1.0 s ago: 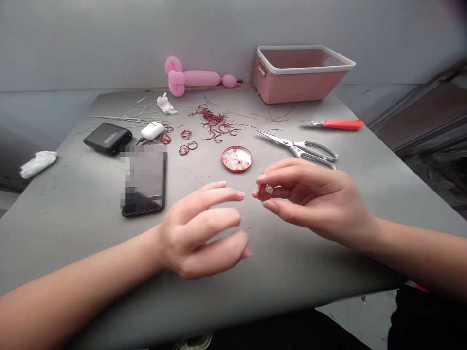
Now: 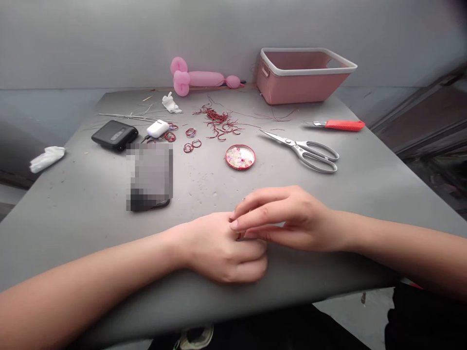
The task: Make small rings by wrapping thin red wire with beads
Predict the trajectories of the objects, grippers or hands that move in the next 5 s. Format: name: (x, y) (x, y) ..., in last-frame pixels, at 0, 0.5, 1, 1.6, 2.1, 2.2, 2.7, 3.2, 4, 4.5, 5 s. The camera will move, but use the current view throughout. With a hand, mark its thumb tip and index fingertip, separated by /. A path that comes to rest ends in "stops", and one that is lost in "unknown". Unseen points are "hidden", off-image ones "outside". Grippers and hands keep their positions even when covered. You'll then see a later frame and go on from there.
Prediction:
red wire ring with pale bead: (243, 230) (240, 245) (238, 240) (245, 230) (250, 193) (253, 196) (250, 195) (253, 209) (247, 196) (249, 193) (220, 160)
left hand: (256, 263)/(253, 261) (250, 269)/(233, 276) (259, 282)/(235, 274) (255, 279)/(258, 269) (249, 202)/(248, 191) (249, 201)/(249, 202) (249, 196)/(247, 206) (251, 207)/(246, 216) (240, 201)/(241, 200) (243, 200)/(238, 180) (216, 164)/(213, 165)
right hand: (252, 233)/(234, 231) (248, 239)/(241, 246) (251, 230)/(246, 241) (249, 239)/(243, 229) (254, 199)/(260, 197) (250, 203)/(256, 201) (254, 192)/(258, 206) (259, 206)/(264, 215) (252, 202)/(247, 192) (256, 196)/(255, 198) (252, 195)/(248, 200)

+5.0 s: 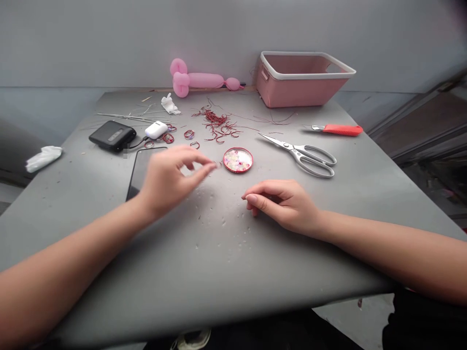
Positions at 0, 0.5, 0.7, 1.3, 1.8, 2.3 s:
silver scissors: (298, 153) (298, 153) (298, 153) (294, 150) (313, 134) (312, 140)
right hand: (248, 199)/(244, 204) (264, 186)/(257, 188) (274, 160)/(268, 147) (283, 147)/(278, 148) (278, 153)/(271, 143) (229, 173)/(222, 142)

